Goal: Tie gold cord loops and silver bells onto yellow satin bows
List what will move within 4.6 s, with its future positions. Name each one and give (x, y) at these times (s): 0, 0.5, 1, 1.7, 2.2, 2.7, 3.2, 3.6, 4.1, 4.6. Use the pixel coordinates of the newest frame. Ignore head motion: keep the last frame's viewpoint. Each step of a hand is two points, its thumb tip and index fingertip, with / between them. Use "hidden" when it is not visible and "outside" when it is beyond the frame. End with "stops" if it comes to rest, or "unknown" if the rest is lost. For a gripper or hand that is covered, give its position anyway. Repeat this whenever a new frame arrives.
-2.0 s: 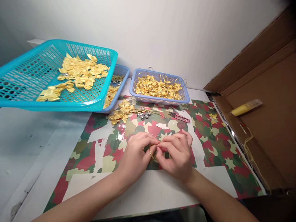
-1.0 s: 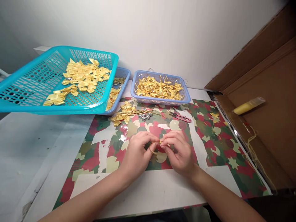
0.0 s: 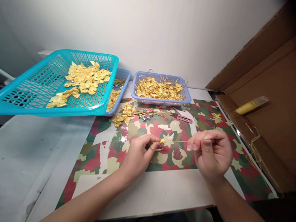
yellow satin bow: (162, 142) (162, 142) (161, 143) (160, 140) (164, 157) (161, 157) (161, 150) (159, 146) (156, 149) (160, 142)
gold cord: (175, 142) (176, 142) (179, 140) (179, 137) (160, 145) (161, 145) (167, 148) (176, 149) (169, 150) (157, 146)
left hand: (157, 142)/(161, 145) (157, 141)/(161, 145) (158, 142)/(160, 145) (159, 140)/(159, 144) (168, 153)/(163, 158) (166, 151)/(158, 151) (164, 148)/(154, 146) (162, 144)/(157, 146) (155, 149)/(163, 150) (160, 138)/(159, 139)
right hand: (204, 138)/(205, 141) (208, 141)/(209, 143) (213, 136)/(213, 140) (211, 135)/(212, 136) (181, 130)/(181, 122) (165, 149)/(163, 150) (175, 149)/(174, 157) (215, 152)/(209, 161) (197, 157)/(192, 165) (168, 145)/(164, 147)

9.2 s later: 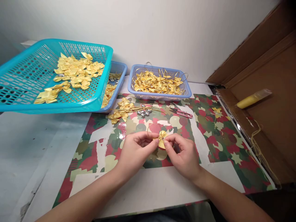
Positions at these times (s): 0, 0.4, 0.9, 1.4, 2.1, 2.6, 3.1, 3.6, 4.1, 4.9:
gold cord: (153, 135) (153, 135) (153, 136) (152, 136) (149, 135) (148, 135) (149, 135) (146, 135) (147, 134) (148, 137)
left hand: (161, 140)/(160, 139) (159, 139)/(153, 141) (161, 140)/(157, 140) (160, 139)/(158, 142) (159, 136)/(156, 144) (159, 138)/(158, 146) (160, 138)/(158, 146) (157, 141)/(156, 146) (159, 139)/(156, 146) (160, 142)/(157, 148)

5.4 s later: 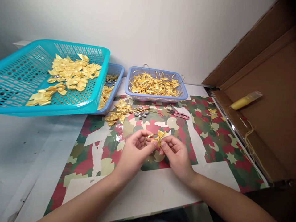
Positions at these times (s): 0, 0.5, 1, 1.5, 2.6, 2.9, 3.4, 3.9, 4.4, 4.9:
yellow satin bow: (160, 137) (162, 137) (160, 137) (158, 140) (157, 142) (159, 143) (158, 148) (157, 149) (155, 144) (158, 142)
gold cord: (151, 138) (154, 143) (152, 140) (156, 146) (154, 148) (155, 149) (172, 136) (175, 134) (174, 139) (168, 143)
left hand: (158, 141)/(154, 139) (158, 143)/(153, 139) (159, 142)/(150, 136) (152, 142)/(151, 143) (156, 144)/(150, 144) (155, 147)/(148, 145) (155, 153)/(147, 145) (153, 152)/(147, 145) (148, 149)/(148, 148) (148, 150)/(156, 144)
right hand: (161, 141)/(160, 146) (160, 141)/(160, 147) (159, 143)/(161, 142) (164, 139)/(161, 137) (162, 141)/(162, 144) (170, 132)/(169, 136) (191, 121)/(191, 118) (196, 120)/(196, 116) (199, 132)/(201, 129) (187, 138)/(184, 135)

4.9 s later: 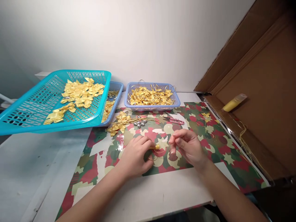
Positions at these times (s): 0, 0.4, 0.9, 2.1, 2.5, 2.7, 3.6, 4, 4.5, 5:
yellow satin bow: (156, 147) (160, 150) (150, 155) (152, 160) (146, 159) (144, 156) (146, 159) (147, 161) (145, 162) (143, 165)
gold cord: (164, 147) (161, 153) (150, 148) (156, 151) (153, 146) (153, 145) (153, 150) (153, 151) (154, 153) (153, 155)
left hand: (147, 156)/(154, 150) (164, 159)/(167, 154) (152, 138)/(154, 140) (156, 148)/(155, 155) (150, 147)/(149, 154) (149, 143)/(147, 151) (151, 149)/(150, 157) (150, 152)/(149, 160) (148, 157)/(146, 163) (149, 158)/(145, 164)
right hand: (176, 140)/(174, 138) (174, 142)/(170, 141) (158, 150)/(155, 150) (155, 152)/(158, 154) (157, 146)/(160, 149) (158, 145)/(161, 148) (158, 142)/(162, 146) (158, 143)/(162, 147) (159, 145)/(162, 150) (160, 148)/(162, 154)

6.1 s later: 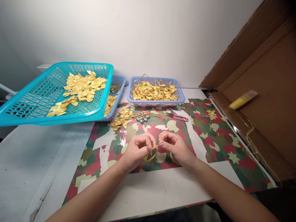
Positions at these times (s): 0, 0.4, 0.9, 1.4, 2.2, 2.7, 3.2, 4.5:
yellow satin bow: (146, 158) (153, 153) (161, 149) (161, 148) stops
gold cord: (155, 148) (158, 143) (158, 144) (160, 141) (164, 137) (164, 136) (159, 142) (159, 144)
left hand: (151, 149)/(149, 157) (154, 144)/(152, 153) (154, 148)/(155, 150) (157, 143)/(159, 145) (152, 138)/(159, 140) (163, 135)/(163, 139) (161, 135)/(161, 141) (161, 135)/(160, 140)
right hand: (159, 142)/(161, 144) (161, 140)/(161, 144) (160, 143)/(160, 146) (161, 141)/(161, 145) (167, 133)/(166, 135) (167, 136)/(167, 137) (158, 143)/(157, 145) (161, 145)/(161, 150)

